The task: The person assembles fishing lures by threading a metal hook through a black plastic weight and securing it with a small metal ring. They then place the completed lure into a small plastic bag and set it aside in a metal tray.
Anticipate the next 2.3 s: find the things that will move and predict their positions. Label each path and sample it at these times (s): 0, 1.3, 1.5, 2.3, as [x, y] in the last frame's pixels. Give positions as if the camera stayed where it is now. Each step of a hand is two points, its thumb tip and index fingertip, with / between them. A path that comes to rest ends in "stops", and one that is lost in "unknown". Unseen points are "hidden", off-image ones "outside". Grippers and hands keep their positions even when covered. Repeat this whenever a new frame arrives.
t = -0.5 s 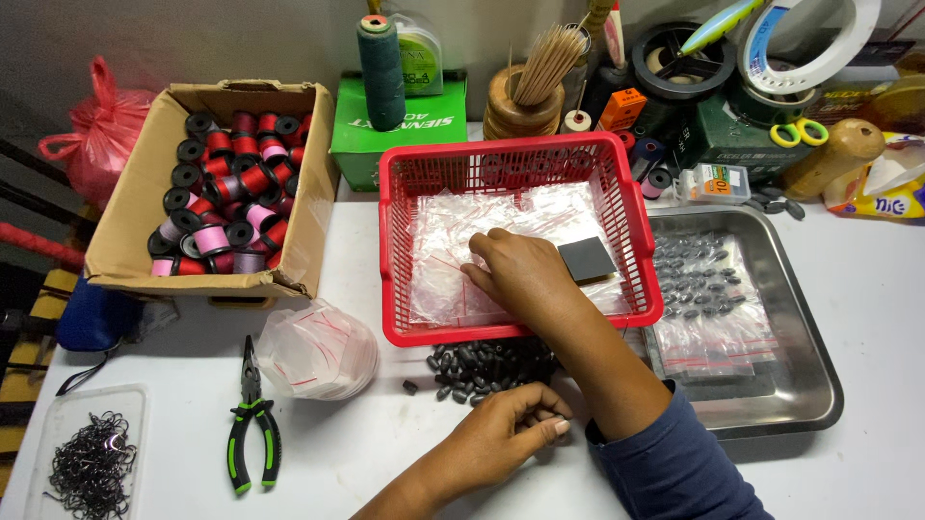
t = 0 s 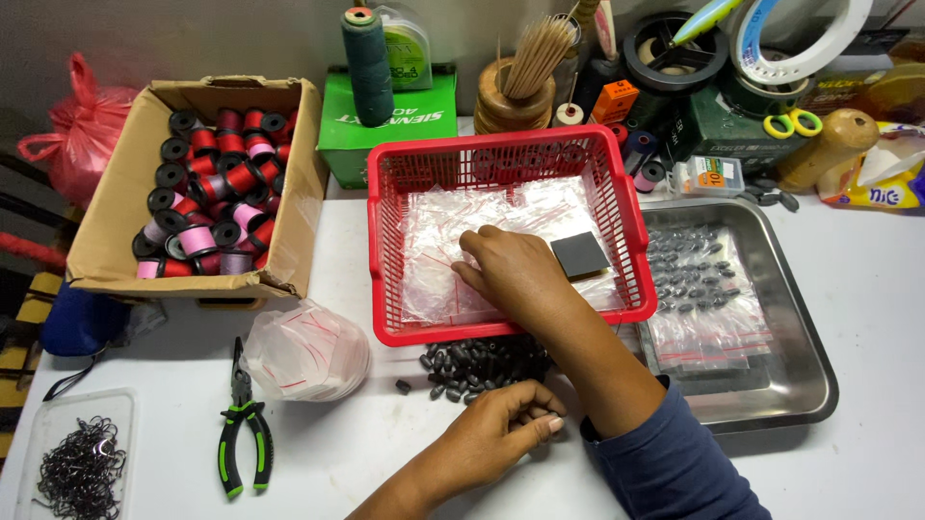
small clear zip bag: [457, 260] [452, 244] [452, 234] [456, 231]
right hand: [458, 266]/[475, 257] [458, 244]/[472, 246] [469, 236]/[470, 233] [479, 237]/[475, 229]

